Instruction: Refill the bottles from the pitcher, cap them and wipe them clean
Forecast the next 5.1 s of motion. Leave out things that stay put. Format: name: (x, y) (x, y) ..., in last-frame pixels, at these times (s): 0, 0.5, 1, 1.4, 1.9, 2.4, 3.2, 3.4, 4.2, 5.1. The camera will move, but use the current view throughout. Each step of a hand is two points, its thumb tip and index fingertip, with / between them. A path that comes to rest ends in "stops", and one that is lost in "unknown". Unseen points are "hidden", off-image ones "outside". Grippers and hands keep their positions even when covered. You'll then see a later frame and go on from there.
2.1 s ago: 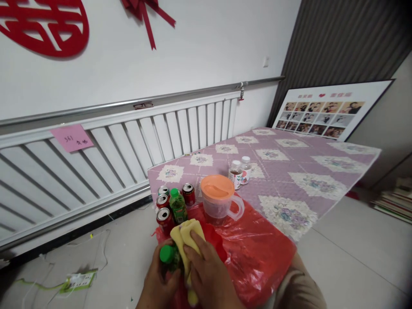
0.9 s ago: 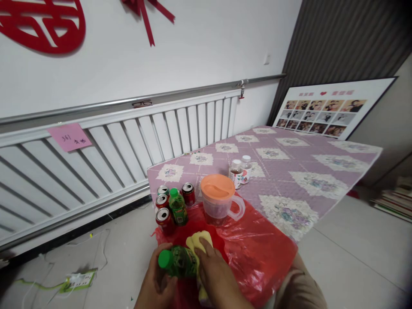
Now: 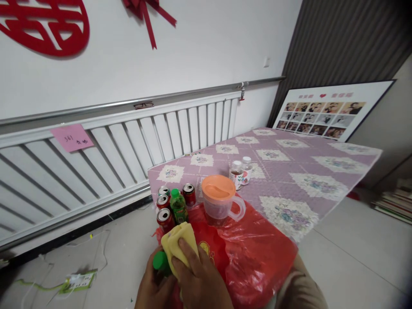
green plastic bottle: (163, 267) (166, 269) (175, 267) (165, 264) (168, 262) (168, 262) (167, 265) (172, 265) (167, 273) (169, 269)
yellow cloth: (179, 245) (181, 241) (194, 244) (183, 245) (192, 246) (191, 246) (190, 246) (202, 250) (181, 244) (194, 247)
left hand: (175, 271)/(166, 247) (174, 274)/(169, 249) (174, 277)/(168, 251) (170, 272)/(162, 250) (167, 268)/(159, 249) (162, 266)/(155, 251) (165, 272)/(158, 251) (164, 272)/(157, 249) (173, 282)/(166, 252) (167, 277)/(158, 253)
right hand: (179, 269)/(170, 256) (185, 261)/(175, 251) (201, 263)/(188, 250) (189, 270)/(175, 253) (198, 268)/(183, 252) unknown

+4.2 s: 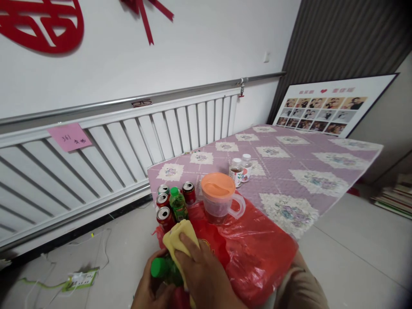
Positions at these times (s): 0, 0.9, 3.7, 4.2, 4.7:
yellow cloth: (181, 242) (194, 245) (177, 236) (181, 246) (181, 244)
left hand: (173, 281)/(166, 251) (167, 276)/(158, 252) unknown
right hand: (185, 262)/(174, 251) (201, 267)/(185, 251) (184, 267)/(175, 228) (187, 265)/(175, 232) (192, 268)/(176, 238)

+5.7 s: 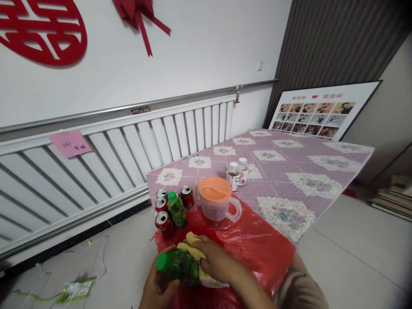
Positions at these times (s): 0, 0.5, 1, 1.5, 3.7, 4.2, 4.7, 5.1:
green plastic bottle: hidden (169, 271) (175, 269) (161, 273) hidden (187, 258) stops
yellow cloth: (196, 256) (181, 247) (180, 249) (179, 250) (196, 236) (203, 247) (230, 264) (240, 251)
right hand: (205, 262)/(186, 245) (195, 275)/(176, 246) unknown

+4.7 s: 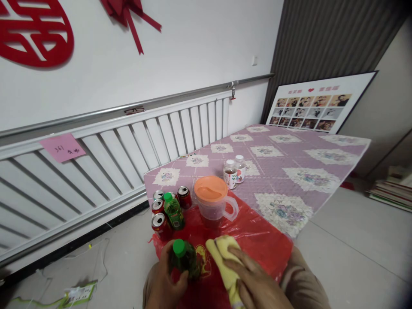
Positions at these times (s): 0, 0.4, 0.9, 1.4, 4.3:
green plastic bottle: (185, 260) (186, 260) (186, 259) (194, 255) (250, 175)
yellow cloth: (227, 264) (237, 250) (249, 259) (249, 259) hidden
right hand: (240, 282)/(220, 263) (244, 258)/(231, 240) (191, 277)/(186, 242) unknown

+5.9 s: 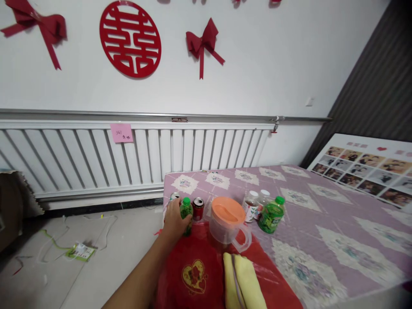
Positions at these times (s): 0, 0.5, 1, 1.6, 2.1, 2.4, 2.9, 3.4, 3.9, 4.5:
green plastic bottle: (186, 215) (188, 215) (192, 213) (203, 256) (207, 265) (206, 260) (205, 256) stops
green bottle cap: (186, 202) (188, 203) (192, 205) (201, 241) (209, 252) (207, 247) stops
left hand: (187, 215)/(182, 198) (189, 218)/(184, 201) (189, 216)/(186, 199) (195, 254)/(200, 237) (202, 266)/(201, 243) (202, 266)/(198, 242) (205, 264)/(198, 241) (205, 265)/(199, 242) stops

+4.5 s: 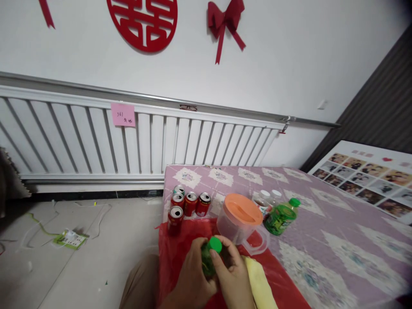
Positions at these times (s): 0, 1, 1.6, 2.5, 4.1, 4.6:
green bottle cap: (216, 245) (262, 252) (275, 286) hidden hidden hidden
clear pitcher with orange lid: (240, 221) (240, 221) (240, 221) (240, 221) (259, 260) (259, 257)
left hand: (216, 272)/(210, 242) (211, 274)/(205, 242) (211, 273)/(203, 242) (211, 272)/(203, 242) (207, 272)/(202, 238) (209, 272)/(202, 237)
right hand: (211, 248)/(213, 240) (258, 255)/(257, 246) (283, 290)/(272, 284) (261, 232)/(251, 235) (283, 236)/(287, 251) (272, 229)/(281, 239)

